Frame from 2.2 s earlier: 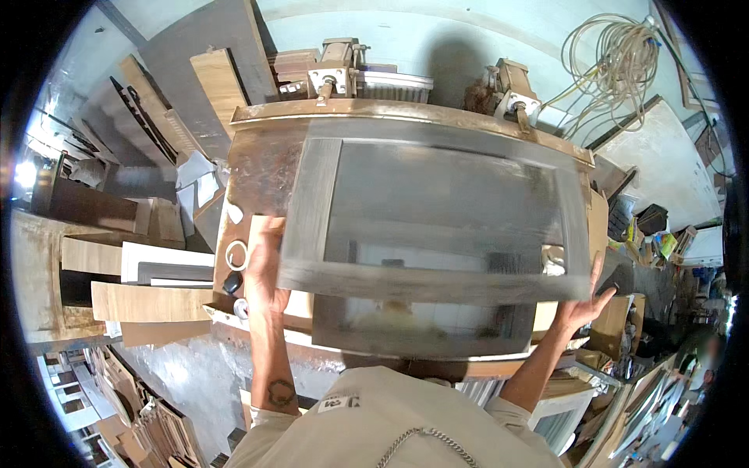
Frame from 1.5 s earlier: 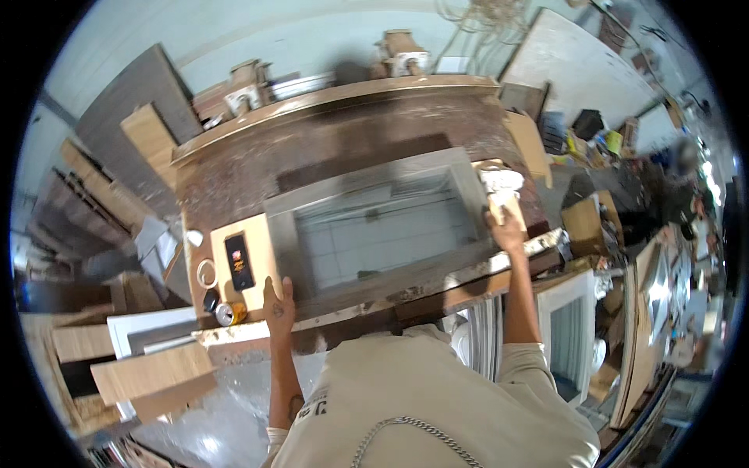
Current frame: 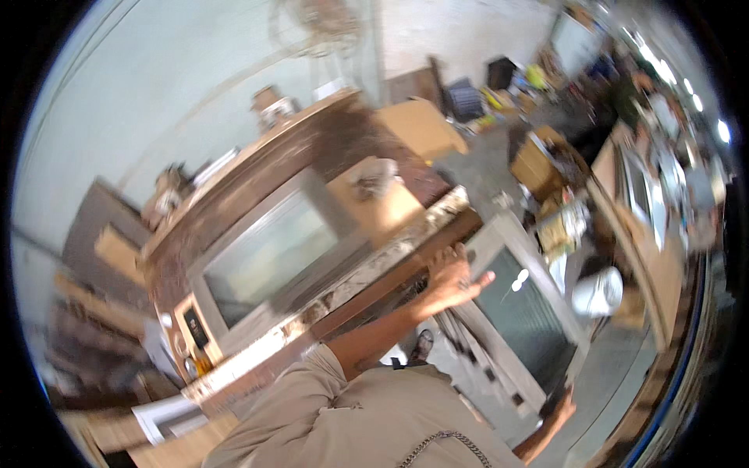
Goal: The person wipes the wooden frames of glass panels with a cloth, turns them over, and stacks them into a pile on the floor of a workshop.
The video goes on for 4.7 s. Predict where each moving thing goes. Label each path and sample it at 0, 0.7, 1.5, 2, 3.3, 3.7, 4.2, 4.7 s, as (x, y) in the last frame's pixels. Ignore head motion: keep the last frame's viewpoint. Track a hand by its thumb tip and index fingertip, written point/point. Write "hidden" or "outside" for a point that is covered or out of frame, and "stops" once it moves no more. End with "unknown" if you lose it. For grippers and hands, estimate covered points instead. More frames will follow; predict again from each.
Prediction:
grey wood-framed glass panel: (521, 316) (247, 205) (243, 213) (245, 213) (247, 212) (251, 213) (193, 210) (256, 259)
left hand: (491, 277)/(455, 246) (198, 243)/(199, 252) (222, 252)/(196, 242) (223, 253)/(198, 241) (219, 255)/(196, 243) (208, 237)/(199, 240) (125, 280)/(134, 259) (191, 301)/(197, 305)
right hand: (571, 384)/(560, 390) (347, 161)/(360, 158) (299, 175)/(295, 154) (302, 175)/(297, 155) (301, 178)/(295, 157) (294, 170)/(302, 151) (347, 116)/(333, 120) (341, 184)/(344, 175)

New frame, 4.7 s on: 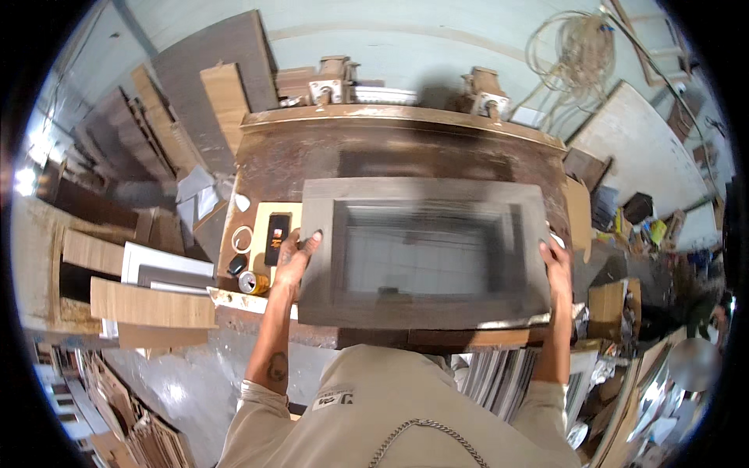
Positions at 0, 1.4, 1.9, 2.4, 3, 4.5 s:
grey wood-framed glass panel: hidden (553, 424) (545, 424) (528, 323) (415, 154) (412, 170)
left hand: (319, 233)/(312, 233) (504, 335)/(504, 323) (556, 369)/(558, 339) (471, 256)/(452, 248) (345, 159)/(330, 169) (354, 191)/(334, 159)
right hand: (541, 246)/(541, 236) (524, 424)/(536, 425) outside (573, 404)/(565, 406) (489, 168)/(508, 172) (484, 191)/(493, 168)

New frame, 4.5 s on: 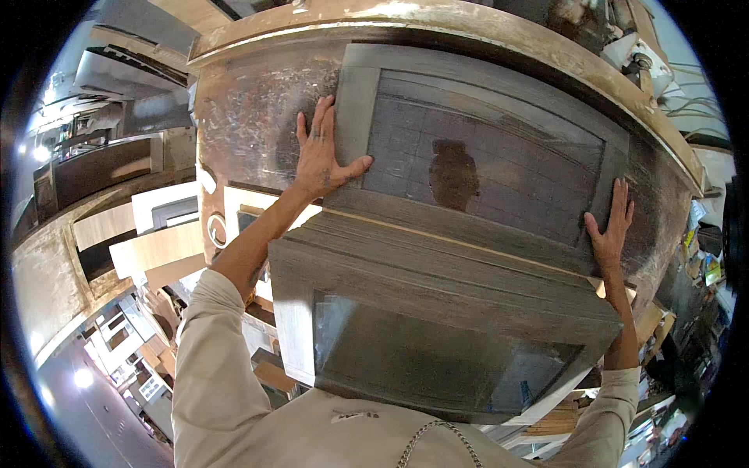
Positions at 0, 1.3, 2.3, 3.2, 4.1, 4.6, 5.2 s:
grey wood-framed glass panel: (482, 158) (490, 156) (400, 428) (438, 463) outside outside outside
left hand: (369, 164)/(332, 103) (337, 110)/(333, 92) (236, 412)/(258, 381) (252, 429)/(275, 395) (143, 427)/(160, 409) outside outside/(207, 465)
right hand: (588, 215)/(616, 182) (623, 193)/(627, 168) (568, 451)/(580, 420) outside (604, 466)/(630, 462) outside outside

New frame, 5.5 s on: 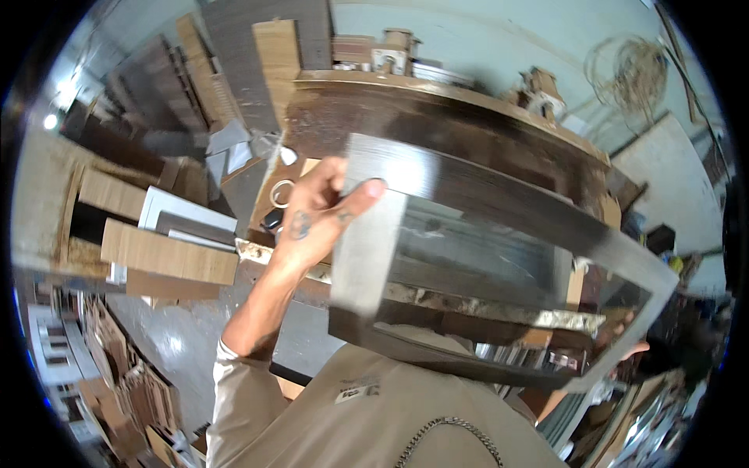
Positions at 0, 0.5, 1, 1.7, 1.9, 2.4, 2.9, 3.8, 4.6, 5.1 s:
grey wood-framed glass panel: (503, 281) (491, 243) (478, 235) stops
grey wood-framed glass panel: hidden hidden (553, 419) (553, 419) (553, 419) (546, 424) (560, 264) (469, 158) stops
left hand: (377, 182)/(346, 199) (360, 208)/(351, 226) (380, 221)/(363, 212) (498, 289)/(504, 293) (565, 367)/(563, 359) (577, 377)/(581, 342) (483, 176)/(475, 171) (405, 154)/(384, 135) (399, 162)/(386, 129) (402, 158)/(389, 128)
right hand: (625, 333)/(629, 311) (592, 257)/(590, 245) (557, 264)/(565, 257) (558, 364)/(567, 359) (525, 454)/(532, 462) outside (618, 372)/(613, 368) (531, 183)/(544, 165) (524, 183)/(536, 164) (524, 181)/(537, 163)

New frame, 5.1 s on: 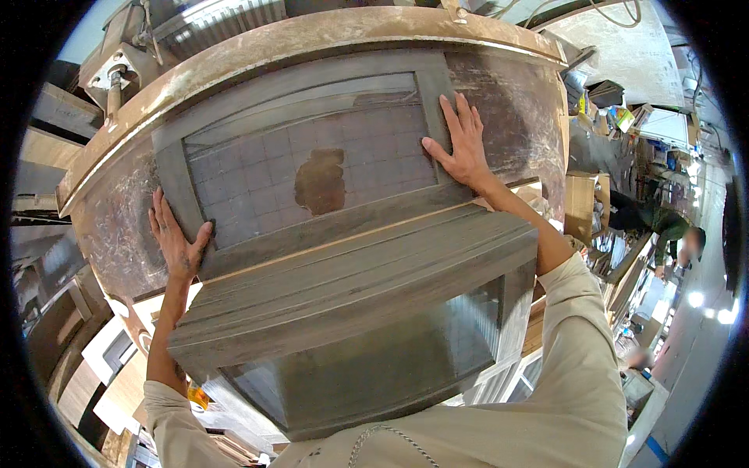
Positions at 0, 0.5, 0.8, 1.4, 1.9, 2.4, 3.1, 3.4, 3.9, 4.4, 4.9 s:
grey wood-framed glass panel: (310, 158) (300, 157) (304, 155) (381, 397) (376, 372) (372, 363) stops
grey wood-framed glass panel: hidden hidden hidden hidden hidden (532, 379) (532, 379) (518, 366) (540, 378) (381, 216) (310, 153)
left hand: (207, 224)/(163, 193) (214, 223)/(162, 190) (215, 221)/(162, 189) (84, 427)/(60, 357) (231, 413)/(223, 392) (248, 423)/(227, 387) (479, 413)/(486, 399) (536, 346)/(537, 321) (556, 427)/(554, 399) (175, 281)/(164, 252) (209, 219)/(167, 187)
right hand: (426, 143)/(444, 99) (432, 139)/(449, 98) (436, 138)/(452, 97) (652, 236)/(610, 175) (540, 302)/(539, 281) (515, 301)/(523, 275) (520, 390)/(531, 382) (489, 405)/(487, 403) (516, 402)/(519, 397) (585, 243)/(580, 217) (452, 142)/(468, 108)

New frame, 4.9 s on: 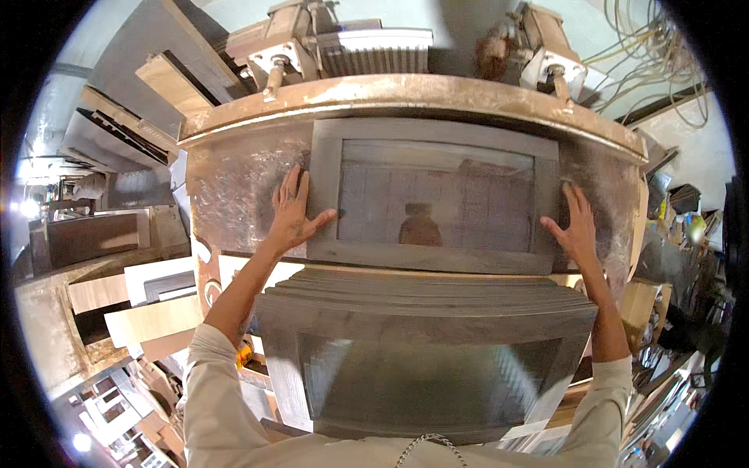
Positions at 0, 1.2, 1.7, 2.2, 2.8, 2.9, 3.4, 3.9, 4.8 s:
grey wood-framed glass panel: (435, 195) (438, 200) (433, 195) (437, 188) (400, 419) (407, 402) (434, 359) (434, 371) (418, 360)
left hand: (334, 214)/(304, 174) (335, 213)/(306, 171) (338, 215)/(304, 172) (251, 171)/(272, 156) (173, 428)/(114, 388) (208, 414)/(152, 385) (282, 365)/(252, 341) (252, 362)/(246, 343) (267, 342)/(252, 311)
right hand: (544, 221)/(562, 195) (530, 216)/(548, 185) (534, 215)/(550, 184) (621, 178)/(600, 172) unknown

